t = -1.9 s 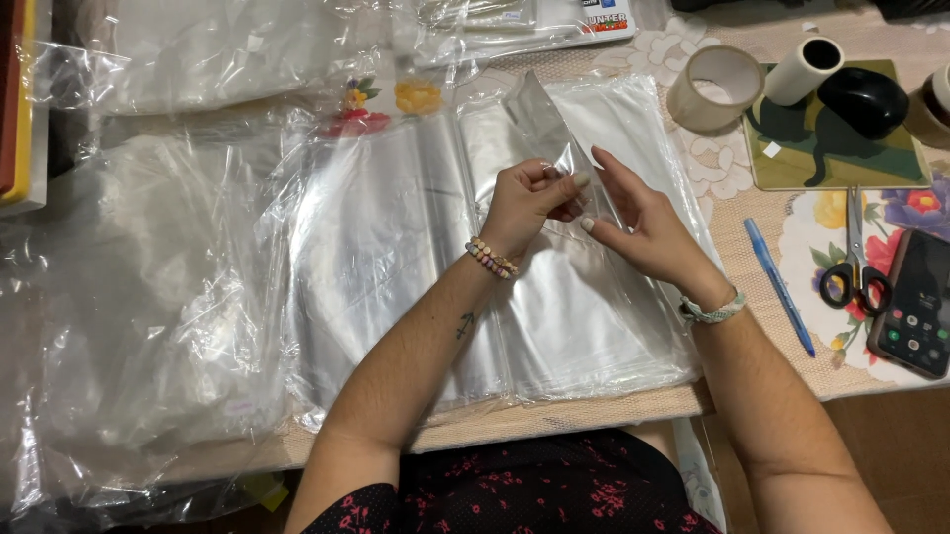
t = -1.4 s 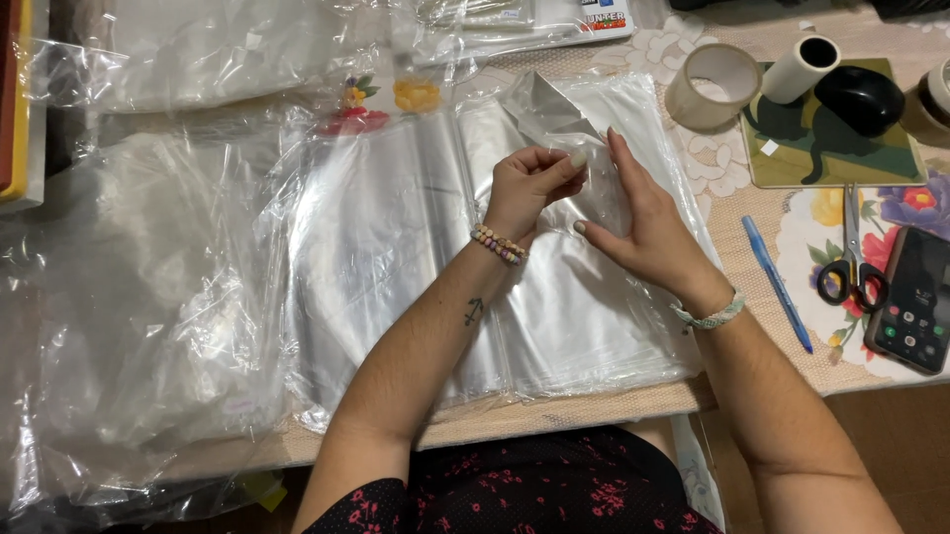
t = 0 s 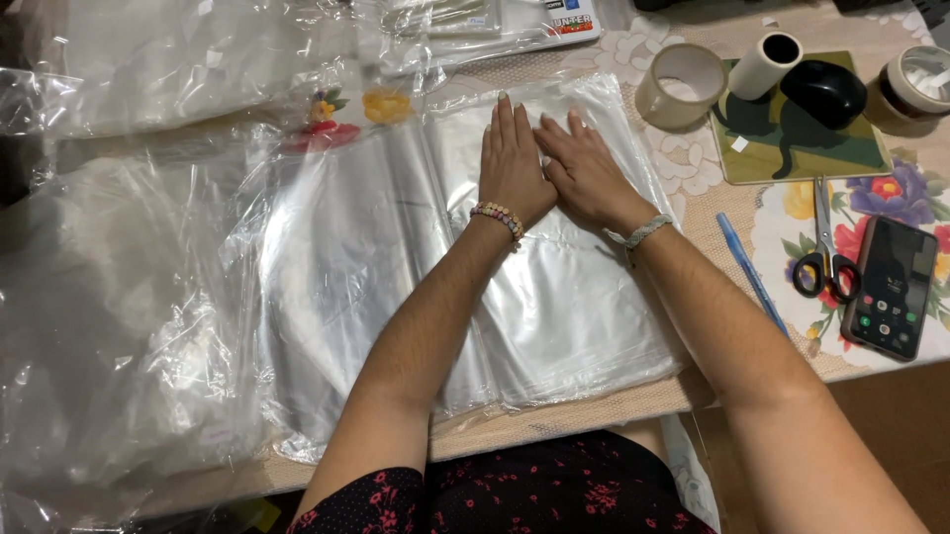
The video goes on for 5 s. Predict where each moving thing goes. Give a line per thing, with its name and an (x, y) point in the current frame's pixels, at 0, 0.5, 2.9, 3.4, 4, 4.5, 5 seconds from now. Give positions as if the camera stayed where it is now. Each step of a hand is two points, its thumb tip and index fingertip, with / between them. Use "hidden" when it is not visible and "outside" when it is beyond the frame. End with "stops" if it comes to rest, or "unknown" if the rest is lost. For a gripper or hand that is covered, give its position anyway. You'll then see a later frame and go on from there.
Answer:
left hand: (547, 166)/(519, 106) (558, 145)/(550, 123) (570, 148)/(551, 94) (571, 148)/(550, 93) (570, 150)/(550, 95) (562, 146)/(543, 125) (585, 109)/(572, 103)
right hand: (548, 161)/(535, 122) (569, 105)/(577, 101) unknown

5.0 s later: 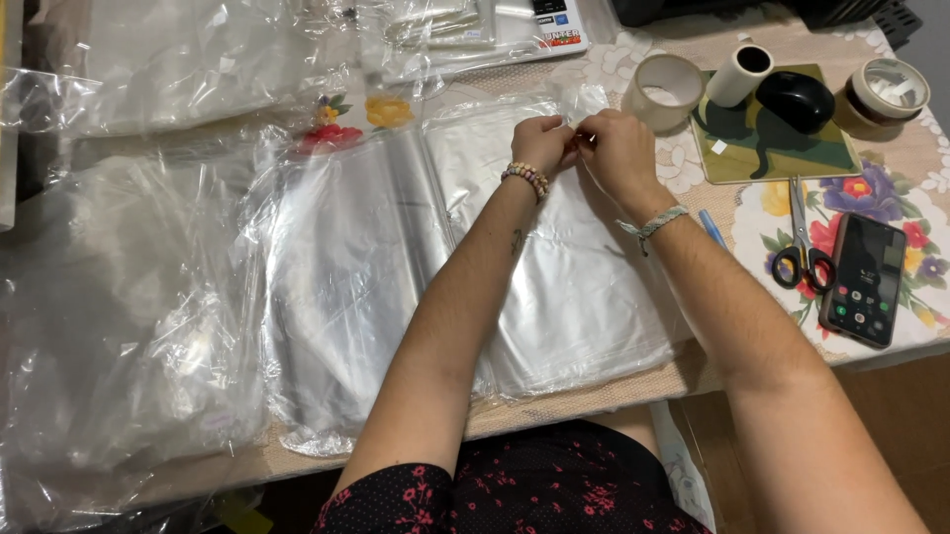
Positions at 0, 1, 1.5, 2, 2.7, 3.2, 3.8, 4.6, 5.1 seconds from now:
clear plastic bag: (561, 252) (558, 250) (500, 272) (383, 281) (360, 282) (358, 282) (368, 274) stops
left hand: (574, 126)/(562, 121) (526, 107)/(514, 122) (456, 150)/(440, 155) (277, 165)/(261, 153) (314, 391)/(311, 348) (274, 394)/(262, 363) (261, 389)/(217, 366) (518, 218)/(477, 173) (519, 217)/(479, 166)
right hand: (581, 142)/(577, 135) (563, 173)/(590, 97) (550, 176)/(555, 164) (496, 279)/(475, 235) (443, 390)/(417, 343) (396, 407)/(388, 383) (519, 370)/(503, 343) (603, 271)/(618, 238) (573, 133)/(575, 109)

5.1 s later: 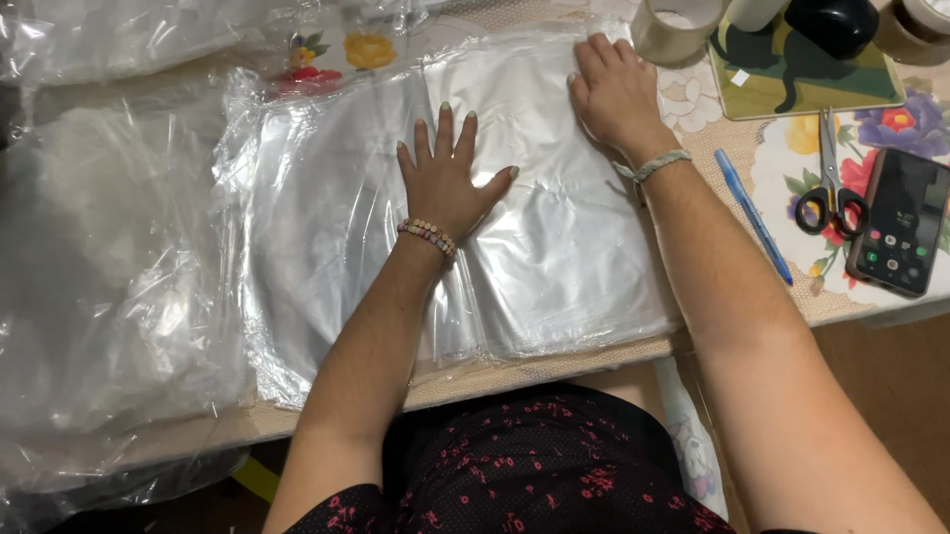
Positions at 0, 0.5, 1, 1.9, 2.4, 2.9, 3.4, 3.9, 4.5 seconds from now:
clear plastic bag: (549, 193) (549, 193) (549, 193) (549, 193) (549, 193) (556, 190) (569, 200) (481, 211) (452, 208)
left hand: (513, 170)/(470, 115) (511, 171)/(470, 116) (513, 174)/(472, 119) (513, 177)/(474, 120) (603, 320)/(609, 273) (595, 322)/(599, 305) (590, 290)/(576, 284) (341, 335)/(323, 318) (320, 294)/(333, 285)
right hand: (573, 74)/(576, 47) (591, 26)/(595, 20) (505, 133)/(478, 111) unknown

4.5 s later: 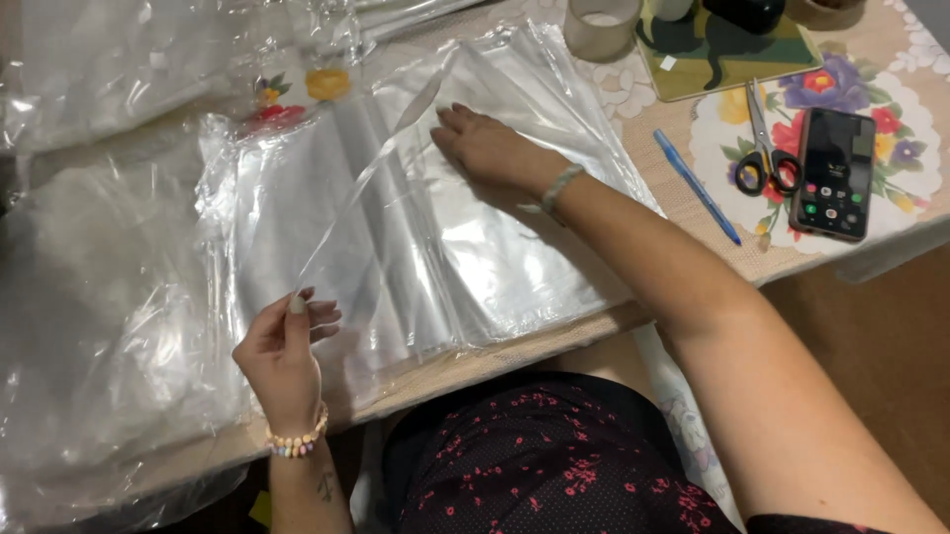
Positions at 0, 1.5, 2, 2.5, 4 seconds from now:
clear plastic bag: (416, 208) (337, 249) (332, 246) (332, 246) hidden
clear plastic bag: hidden (513, 191) (513, 191) (513, 191) (325, 242)
left hand: (299, 300)/(311, 292) (364, 165)/(341, 137) (417, 226)/(406, 178) (529, 319)/(534, 299) (263, 382)/(273, 383)
right hand: (442, 143)/(435, 124) (507, 71)/(522, 37) (526, 141)/(511, 98) (615, 299)/(591, 260) (607, 295)/(585, 248)

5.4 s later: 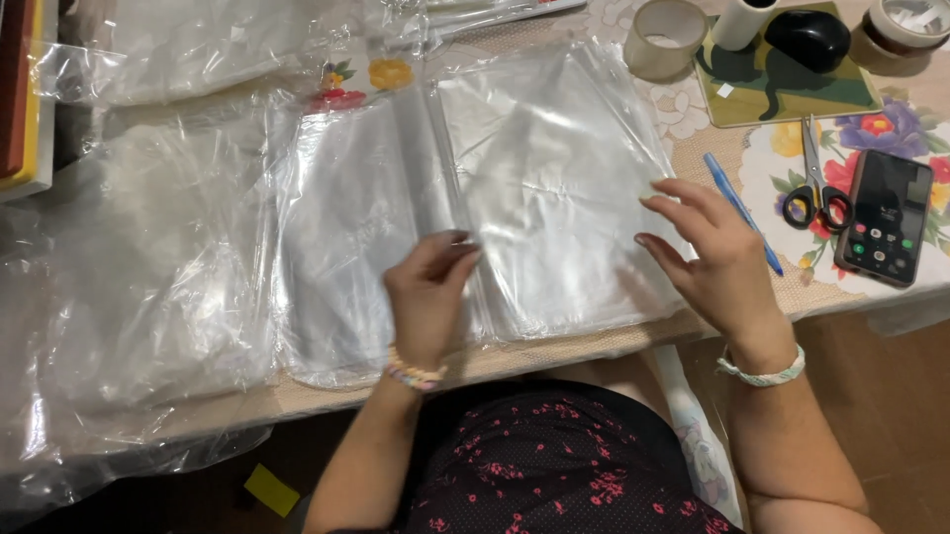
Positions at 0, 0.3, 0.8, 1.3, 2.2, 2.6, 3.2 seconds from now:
clear plastic bag: (534, 185) (409, 204) (373, 235) stops
left hand: (481, 258)/(473, 242) (336, 310)/(332, 296) (291, 346)/(260, 335) (385, 321)/(371, 302) (580, 251)/(559, 201) (582, 252)/(542, 194) (564, 240)/(553, 222)
right hand: (641, 238)/(642, 207) (638, 289)/(630, 236) (652, 284)/(640, 257) (644, 242)/(643, 239) (596, 235)/(616, 188) (589, 248)/(630, 194) (559, 277)/(610, 195)

